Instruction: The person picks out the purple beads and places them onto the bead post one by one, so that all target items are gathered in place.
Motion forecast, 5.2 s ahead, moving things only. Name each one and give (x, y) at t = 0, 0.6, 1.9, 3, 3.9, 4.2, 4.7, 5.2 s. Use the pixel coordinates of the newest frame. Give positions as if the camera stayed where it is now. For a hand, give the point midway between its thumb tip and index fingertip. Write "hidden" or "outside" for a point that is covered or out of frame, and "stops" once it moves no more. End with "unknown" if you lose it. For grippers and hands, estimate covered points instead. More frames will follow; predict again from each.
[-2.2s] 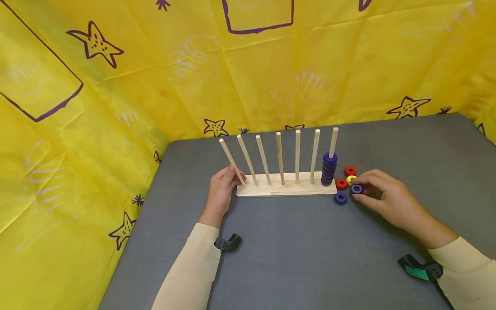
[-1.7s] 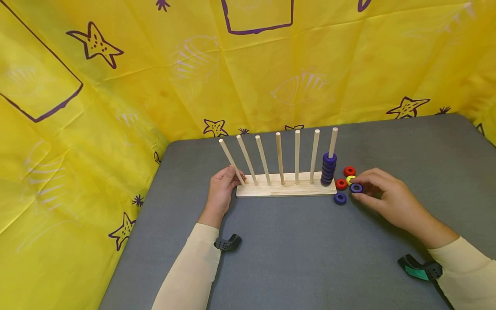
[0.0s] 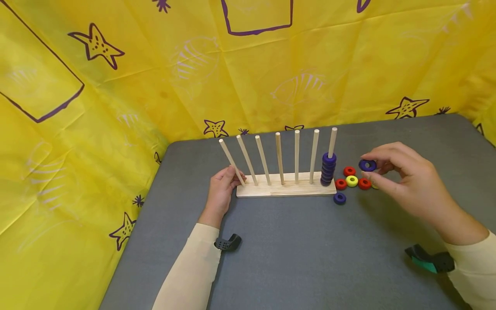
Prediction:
purple ring bead: (367, 165) (360, 149) (340, 128) (333, 134) (330, 152) stops
right hand: (366, 170) (358, 153) (338, 132) (331, 137) (331, 138) (332, 137) (340, 133) (351, 134)

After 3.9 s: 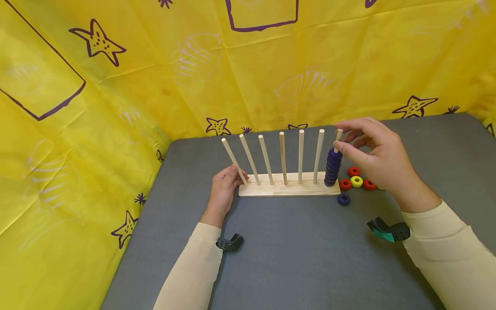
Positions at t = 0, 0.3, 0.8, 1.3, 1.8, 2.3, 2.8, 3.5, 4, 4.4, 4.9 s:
right hand: (337, 137) (337, 137) (346, 133) (358, 134) (364, 141) (359, 156) (355, 174) (339, 203) stops

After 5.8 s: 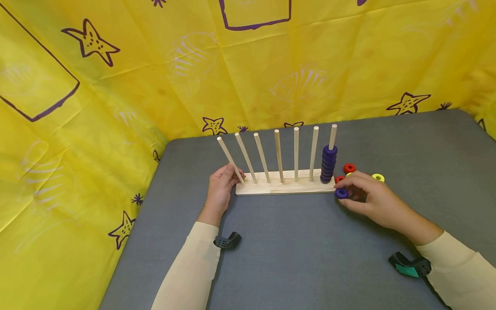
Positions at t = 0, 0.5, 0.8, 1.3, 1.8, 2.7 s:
purple ring bead: (342, 193) (343, 190) (343, 188) (346, 178) (343, 157) (340, 130)
right hand: (337, 197) (338, 195) (339, 193) (341, 183) (339, 161) (337, 134)

